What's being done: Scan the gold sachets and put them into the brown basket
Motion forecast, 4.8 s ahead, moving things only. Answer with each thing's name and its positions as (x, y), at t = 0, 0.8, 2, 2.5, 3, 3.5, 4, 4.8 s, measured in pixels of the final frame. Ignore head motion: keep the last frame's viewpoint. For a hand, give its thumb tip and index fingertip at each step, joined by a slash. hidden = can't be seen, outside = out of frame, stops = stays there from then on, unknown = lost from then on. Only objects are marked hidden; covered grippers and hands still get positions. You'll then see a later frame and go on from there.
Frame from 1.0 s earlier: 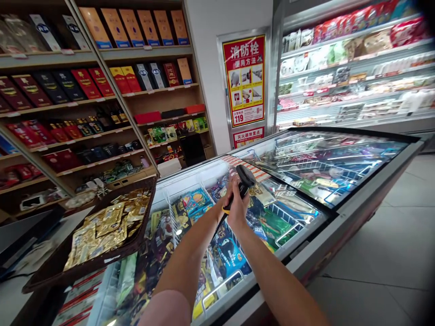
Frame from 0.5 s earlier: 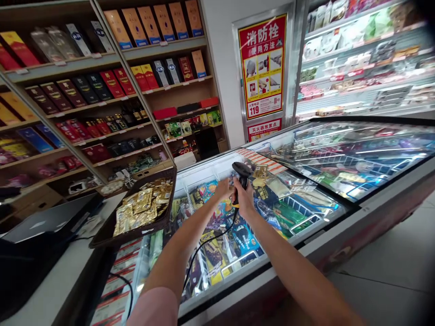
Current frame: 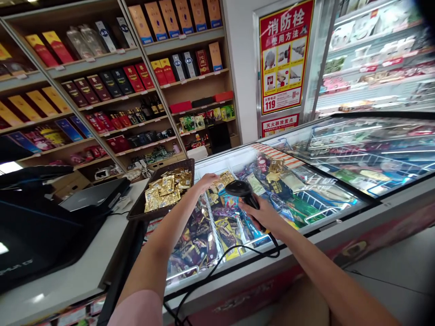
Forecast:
black barcode scanner: (247, 197) (247, 207) (310, 195) (288, 205) (263, 210) (256, 212) (253, 216) (278, 218)
gold sachet: (223, 180) (176, 183) hidden hidden hidden hidden hidden hidden
gold sachet: (275, 168) (275, 168) hidden (252, 189) (223, 192) (206, 192) (172, 185) hidden
left hand: (224, 177)/(218, 180) (177, 176)/(174, 177) unknown
right hand: (239, 204)/(245, 205) (241, 214)/(248, 218) (299, 196)/(300, 203) (279, 209)/(281, 213) (253, 214)/(259, 222) (245, 220)/(250, 223) (244, 224)/(248, 226) (269, 226)/(271, 226)

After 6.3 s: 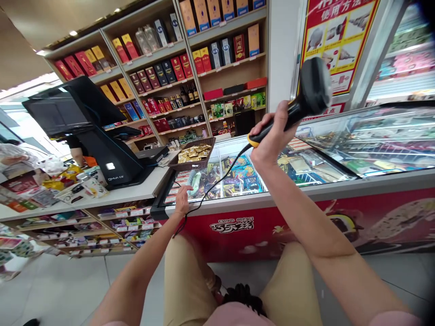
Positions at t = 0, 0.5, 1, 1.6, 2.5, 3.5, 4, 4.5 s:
black barcode scanner: (300, 101) (313, 82) (193, 148) (175, 140) (159, 131) stops
left hand: (189, 192)/(194, 192) (181, 205)/(190, 198) (188, 167)/(190, 158) (177, 140)/(179, 142) (163, 130)/(165, 134) (168, 130)/(171, 133) stops
right hand: (285, 100)/(282, 107) (304, 79)/(303, 88) (189, 160)/(195, 152) (200, 166)/(200, 163) (200, 172)/(199, 176) (200, 171)/(198, 174) (201, 171)/(200, 174) (199, 168)/(198, 168)

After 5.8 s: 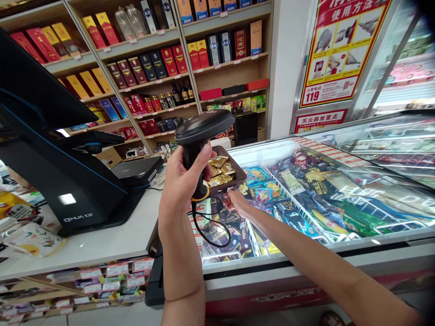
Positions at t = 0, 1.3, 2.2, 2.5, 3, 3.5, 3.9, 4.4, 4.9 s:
black barcode scanner: (200, 141) (189, 132) (196, 138) (203, 140) (209, 139) (209, 141) (209, 141) (222, 144) (230, 146)
brown woven basket: (217, 172) (216, 168) (223, 156) stops
gold sachet: hidden hidden (219, 155) (227, 152) (253, 145) (238, 159) (246, 146) (259, 144) (263, 146)
left hand: (215, 146)/(209, 149) (202, 135)/(196, 142) (208, 140)/(202, 147) (214, 140)/(207, 147) (220, 140)/(211, 147) (219, 141)/(212, 147) (220, 141)/(212, 150) (231, 147)/(224, 157) (239, 154)/(230, 159)
right hand: (227, 194)/(225, 196) (232, 186)/(232, 182) (213, 166)/(218, 162) (230, 163)/(227, 156) (254, 152)/(254, 143) (243, 163)/(238, 161) (249, 153)/(247, 149) (262, 149)/(259, 147) (266, 149)/(261, 148)

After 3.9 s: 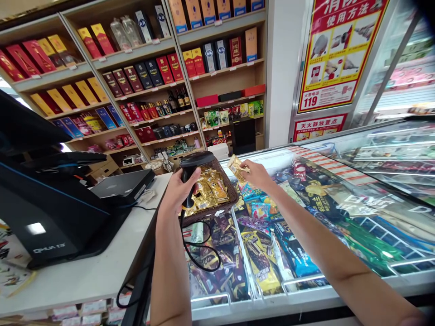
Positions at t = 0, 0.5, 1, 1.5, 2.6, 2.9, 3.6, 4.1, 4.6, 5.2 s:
black barcode scanner: (192, 168) (209, 167) (218, 170) (219, 171) (212, 168) (220, 170) (203, 166) (199, 168) (198, 168) (202, 167)
gold sachet: (237, 168) (252, 165) (256, 167) (257, 167) (257, 167) (256, 166) (280, 173) (286, 177) stops
gold sachet: hidden hidden hidden hidden hidden hidden hidden hidden (214, 186) (241, 172)
left hand: (203, 169)/(198, 175) (218, 172)/(212, 182) (228, 180)/(219, 184) (230, 180)/(218, 184) (221, 177)/(211, 182) (229, 178)/(219, 182) (213, 174)/(204, 178) (209, 173)/(199, 181) (208, 174)/(199, 181) (212, 172)/(204, 179)
right hand: (243, 172)/(240, 167) (257, 167)/(253, 164) (261, 168)/(256, 165) (262, 167)/(257, 165) (262, 167)/(258, 165) (261, 165)/(257, 165) (282, 171)/(284, 170) (252, 169)/(252, 166) (215, 203)/(218, 187) (246, 174)/(247, 172)

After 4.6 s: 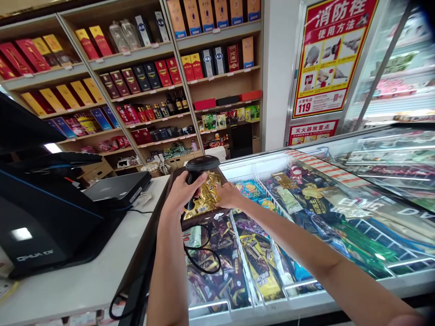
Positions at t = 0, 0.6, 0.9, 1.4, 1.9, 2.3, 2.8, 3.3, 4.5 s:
black barcode scanner: (198, 169) (203, 169) (211, 169) (212, 169) (226, 176) (230, 177) (230, 177) (224, 176) (204, 171)
gold sachet: (213, 188) (241, 174) (244, 169) (251, 170) (263, 178) (266, 178) (276, 180) (270, 180) (277, 177)
left hand: (209, 175)/(199, 184) (213, 174)/(204, 182) (220, 175)/(210, 182) (222, 176)/(211, 183) (234, 186)/(224, 188) (239, 187)/(228, 188) (239, 186)/(228, 188) (233, 184)/(223, 187) (214, 175)/(206, 181)
right hand: (215, 206)/(217, 190) (246, 177)/(246, 175) (254, 167)/(252, 165) (254, 166)/(258, 161) (253, 165)/(254, 172) (255, 165)/(255, 171) (269, 169)/(273, 168) (270, 178)/(275, 176) (234, 179)/(233, 180)

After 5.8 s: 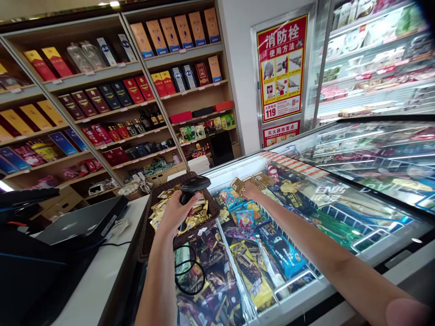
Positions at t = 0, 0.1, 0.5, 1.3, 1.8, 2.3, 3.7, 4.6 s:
black barcode scanner: (192, 187) (192, 187) (192, 188) (188, 188) (188, 188) (188, 188) (156, 194) (189, 188)
left hand: (203, 194)/(194, 200) (202, 193)/(194, 199) (202, 194)/(194, 199) (198, 195)/(188, 201) (198, 194)/(189, 200) (199, 194)/(189, 201) (168, 195)/(161, 204) (199, 192)/(191, 200)

